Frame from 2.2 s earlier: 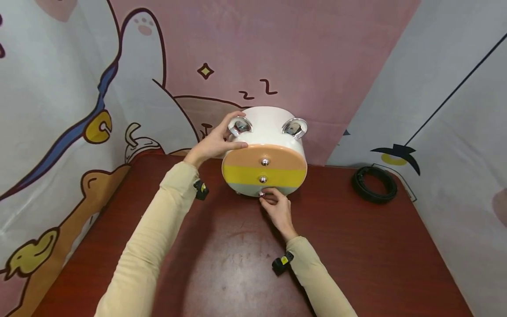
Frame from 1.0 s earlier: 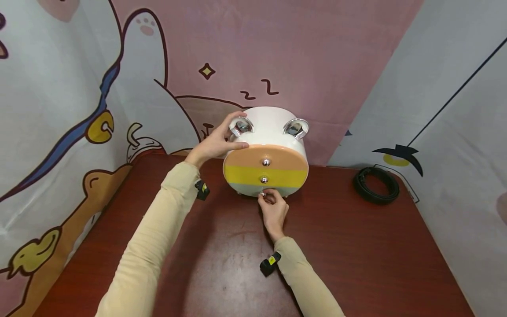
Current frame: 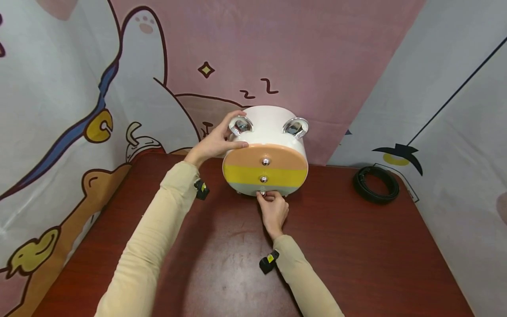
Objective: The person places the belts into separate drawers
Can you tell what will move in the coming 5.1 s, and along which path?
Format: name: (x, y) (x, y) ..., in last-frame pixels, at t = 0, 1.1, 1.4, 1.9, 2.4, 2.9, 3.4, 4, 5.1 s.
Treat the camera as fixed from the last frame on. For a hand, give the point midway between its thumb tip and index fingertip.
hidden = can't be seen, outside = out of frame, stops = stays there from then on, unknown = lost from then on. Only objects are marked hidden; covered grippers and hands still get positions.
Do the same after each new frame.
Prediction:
pale green drawer with silver knob: (259, 188) (262, 194) (263, 195) (262, 196) (262, 197) (263, 199) (262, 201) (262, 204) (261, 209)
right hand: (266, 193) (266, 203) (266, 206) (264, 205) (264, 208) (265, 213) (265, 219) (263, 226) (262, 238)

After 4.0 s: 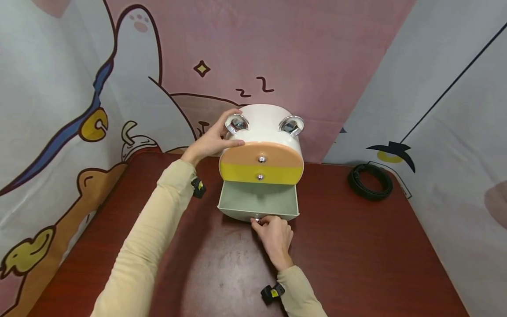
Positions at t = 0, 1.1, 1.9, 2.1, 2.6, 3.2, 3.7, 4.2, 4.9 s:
right hand: (260, 224) (259, 235) (260, 239) (261, 239) (270, 224) (289, 207) (301, 202) (315, 199) (342, 194)

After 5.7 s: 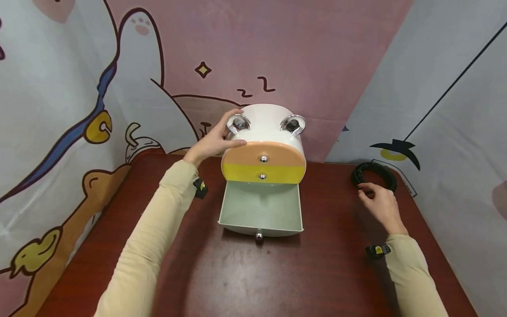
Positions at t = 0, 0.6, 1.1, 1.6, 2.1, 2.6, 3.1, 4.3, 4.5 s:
coiled black belt: (374, 180) (374, 180) (374, 180) (374, 180) (374, 179) (373, 180) (361, 184) (349, 185) (345, 186)
right hand: (366, 190) (373, 188) (381, 185) (390, 184) (397, 183) (397, 186) (385, 185) (375, 186) (373, 186)

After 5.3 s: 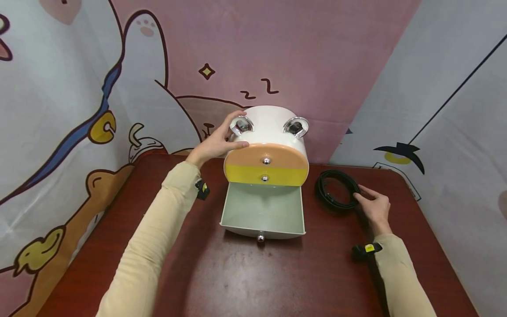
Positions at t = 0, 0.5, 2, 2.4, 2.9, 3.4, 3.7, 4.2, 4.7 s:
coiled black belt: (338, 190) (331, 192) (330, 203) (329, 204) (317, 206) (304, 206) (296, 206) (282, 206) (277, 206)
right hand: (364, 189) (359, 188) (357, 193) (357, 194) (344, 195) (329, 195) (322, 194) (306, 193) (301, 193)

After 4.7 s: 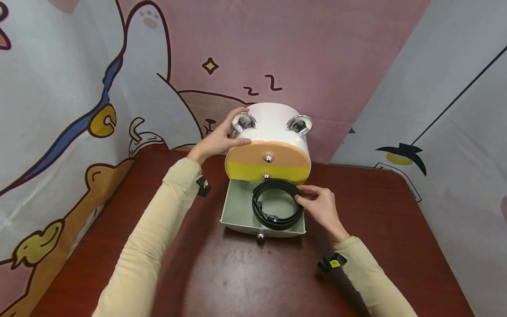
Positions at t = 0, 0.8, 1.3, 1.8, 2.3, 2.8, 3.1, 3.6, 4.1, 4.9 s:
coiled black belt: (278, 204) (268, 204) stops
right hand: (303, 192) (290, 194) (289, 191) (282, 201) (274, 215) (270, 231) (269, 237) (269, 240) (270, 241) (269, 228)

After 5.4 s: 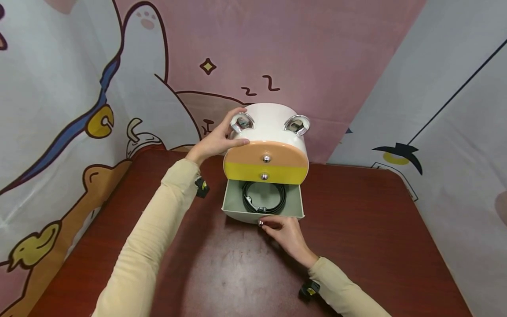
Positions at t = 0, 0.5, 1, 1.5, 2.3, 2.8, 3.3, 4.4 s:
pale green drawer with silver knob: (263, 203) (263, 202) (263, 201) (264, 200) (264, 197) (264, 194) (263, 190) (261, 186)
right hand: (267, 224) (266, 222) (267, 219) (267, 215) (267, 207) (267, 201) (267, 196) (267, 190)

